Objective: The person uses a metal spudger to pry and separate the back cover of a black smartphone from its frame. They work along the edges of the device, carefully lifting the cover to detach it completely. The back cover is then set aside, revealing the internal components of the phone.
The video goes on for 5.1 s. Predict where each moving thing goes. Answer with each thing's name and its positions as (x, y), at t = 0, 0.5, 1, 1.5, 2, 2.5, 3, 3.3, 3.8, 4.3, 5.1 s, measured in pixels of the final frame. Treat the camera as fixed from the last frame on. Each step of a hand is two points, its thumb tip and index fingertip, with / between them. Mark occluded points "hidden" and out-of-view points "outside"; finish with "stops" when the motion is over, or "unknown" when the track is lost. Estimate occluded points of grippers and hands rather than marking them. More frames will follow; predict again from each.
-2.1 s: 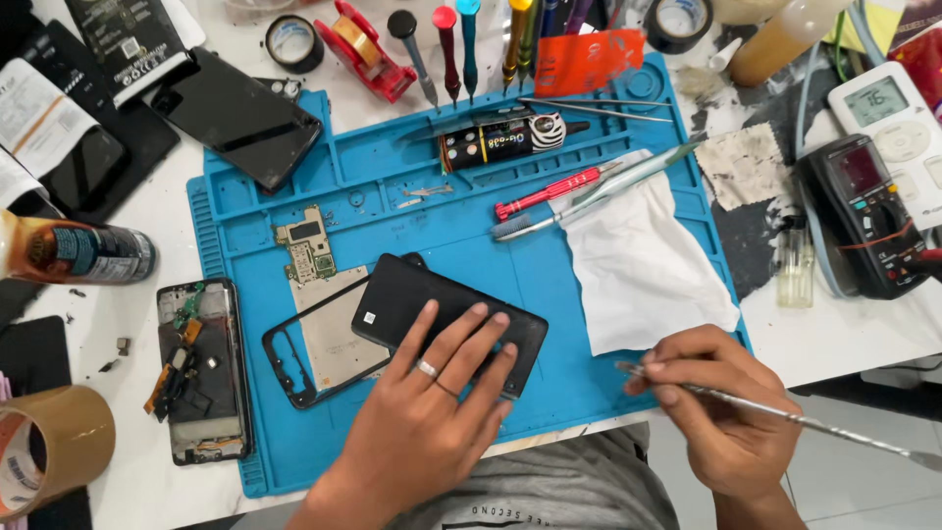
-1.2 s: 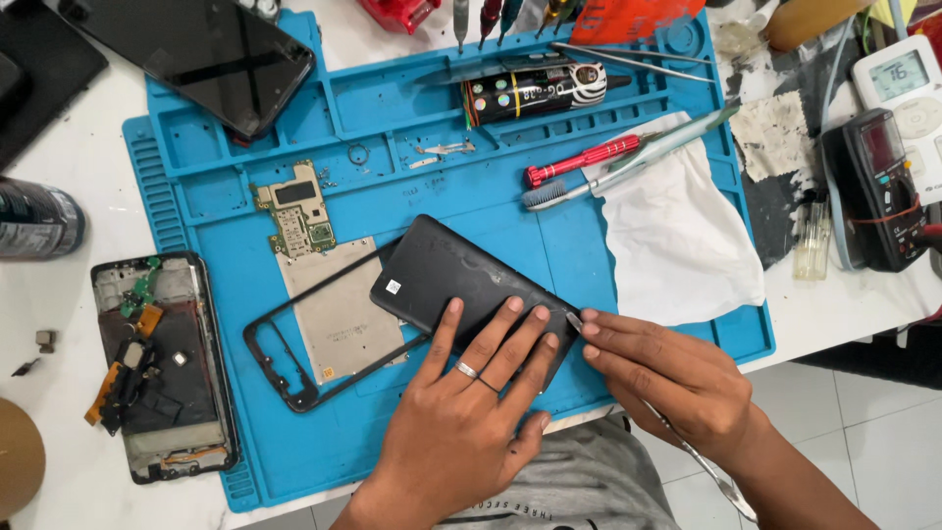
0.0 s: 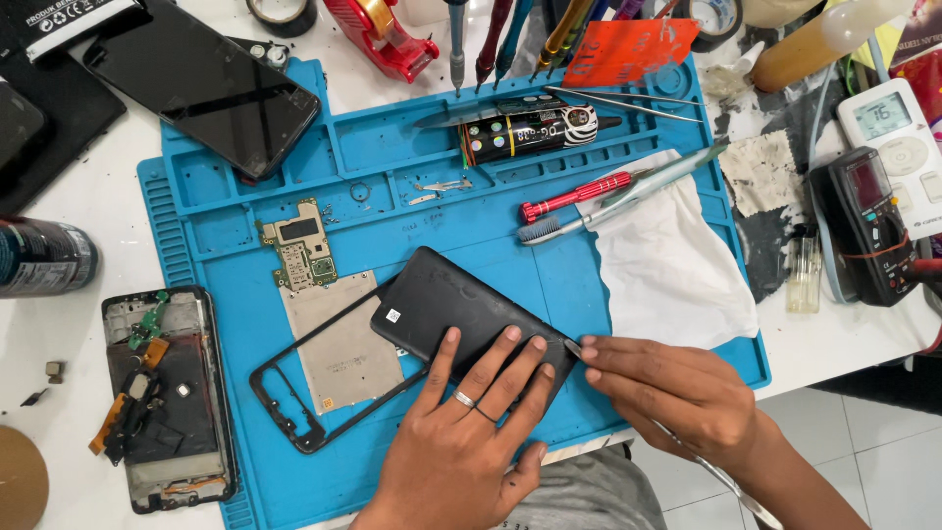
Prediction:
metal spudger: (673, 437) (678, 446) (636, 427) (628, 422) (646, 423) (633, 417) (623, 421) (626, 421) (630, 416) (629, 410) (645, 422)
right hand: (603, 392)/(587, 375) (614, 404)/(596, 382) (597, 396)/(572, 370) (582, 385)/(562, 364) (593, 384)/(574, 363) (584, 382)/(563, 359) (580, 387)/(557, 363) (574, 386)/(565, 368) (586, 385)/(580, 373) (589, 383)/(577, 368) (595, 389)/(568, 364)

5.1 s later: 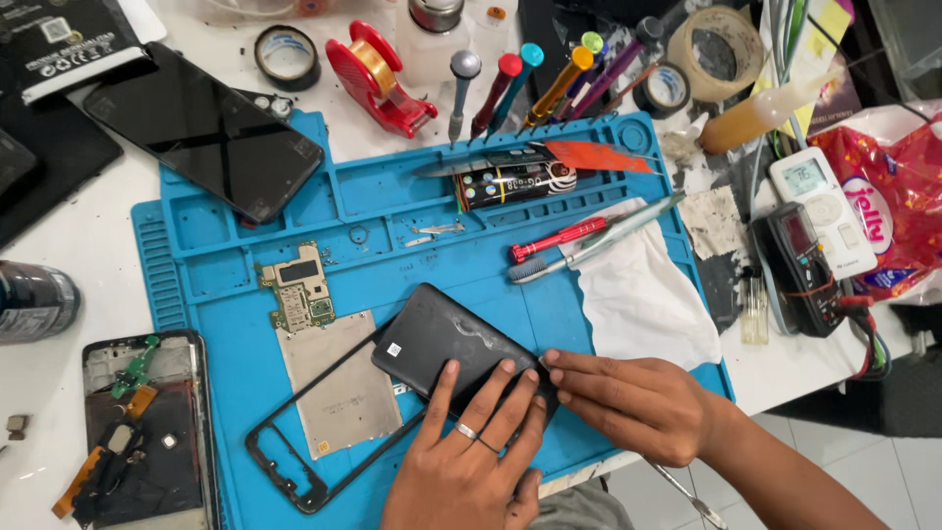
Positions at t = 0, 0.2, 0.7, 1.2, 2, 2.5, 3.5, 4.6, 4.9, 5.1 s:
metal spudger: (636, 449) (634, 448) (614, 437) (617, 445) (618, 429) (614, 439) (613, 435) (645, 352) (650, 341) (641, 331)
right hand: (589, 420)/(561, 396) (592, 424)/(566, 400) (577, 410)/(546, 389) (584, 420)/(554, 395) (577, 403)/(551, 381) (575, 414)/(548, 390) (569, 407)/(547, 389) (552, 359)/(550, 366) (551, 349)/(553, 358) (555, 346)/(556, 353)

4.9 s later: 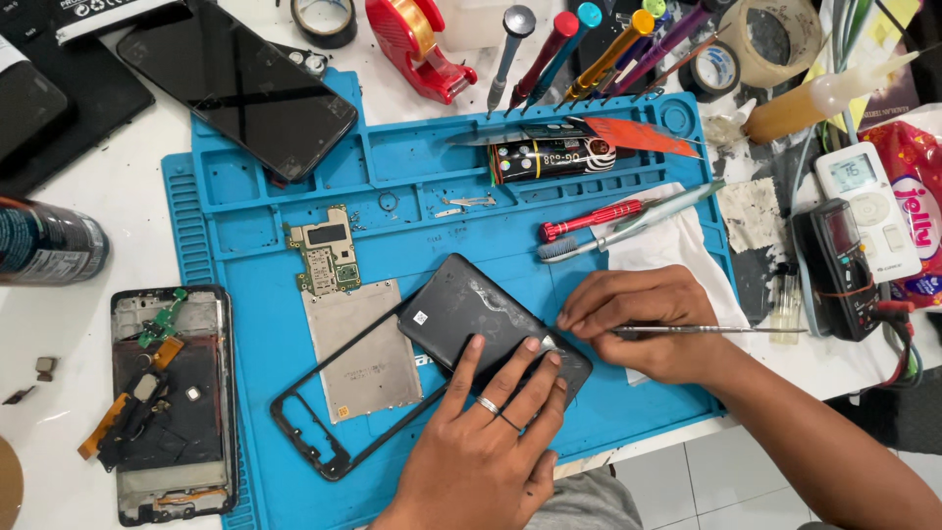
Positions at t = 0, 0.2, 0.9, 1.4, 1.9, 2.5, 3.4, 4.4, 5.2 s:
metal spudger: (683, 328) (673, 319) (671, 313) (675, 314) (677, 310) (685, 321) (684, 299) stops
right hand: (577, 331)/(579, 340) (581, 329)/(582, 335) (583, 327)/(579, 333) (588, 334)/(595, 341) (583, 325)/(579, 330) (588, 329)/(589, 337) (592, 322)/(596, 328) stops

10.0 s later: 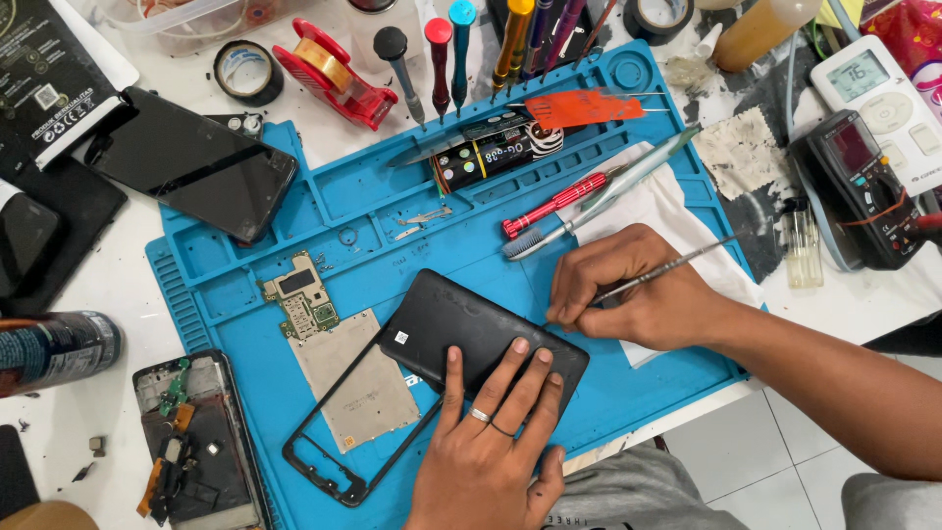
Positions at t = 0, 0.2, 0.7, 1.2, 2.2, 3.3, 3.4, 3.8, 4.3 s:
metal spudger: (653, 272) (649, 272) (651, 269) (650, 268) (656, 267) (659, 274) (661, 278) (750, 270) (709, 434)
right hand: (559, 319)/(569, 327) (557, 316)/(564, 325) (559, 316)/(563, 322) (559, 317)/(567, 323) (571, 323)/(574, 331) (569, 322)/(578, 332) (584, 328)/(598, 343) (617, 312)/(621, 305) (616, 389)/(619, 388)

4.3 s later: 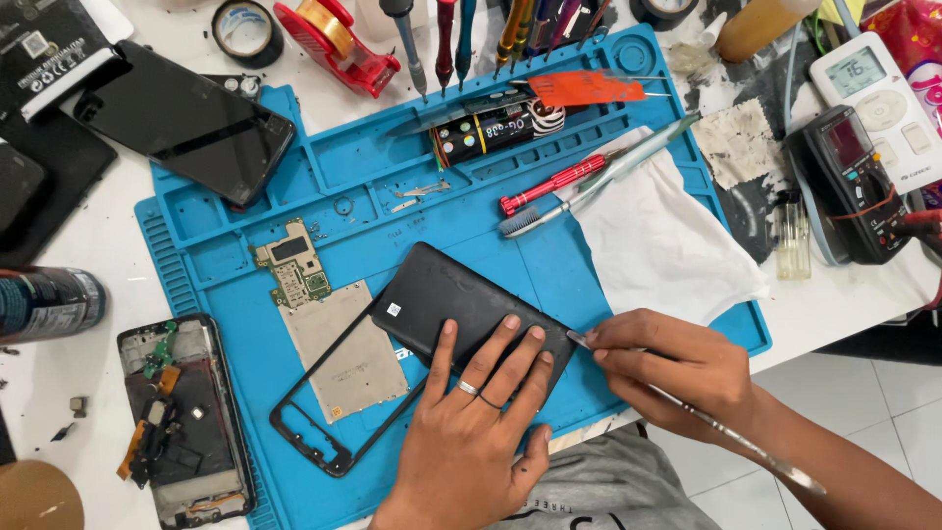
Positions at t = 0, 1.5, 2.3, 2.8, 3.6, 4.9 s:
metal spudger: (692, 411) (657, 391) (679, 403) (634, 379) (601, 365) (600, 354)
left hand: (549, 423)/(555, 360) (541, 420)/(553, 359) (542, 423)/(552, 362) (539, 423)/(549, 362) (526, 421)/(542, 361) (530, 423)/(543, 361)
right hand: (603, 365)/(606, 366) (573, 352)/(589, 354) (588, 363)/(600, 364) (553, 347)/(560, 338) (525, 337)/(536, 327) (521, 331)/(527, 322)

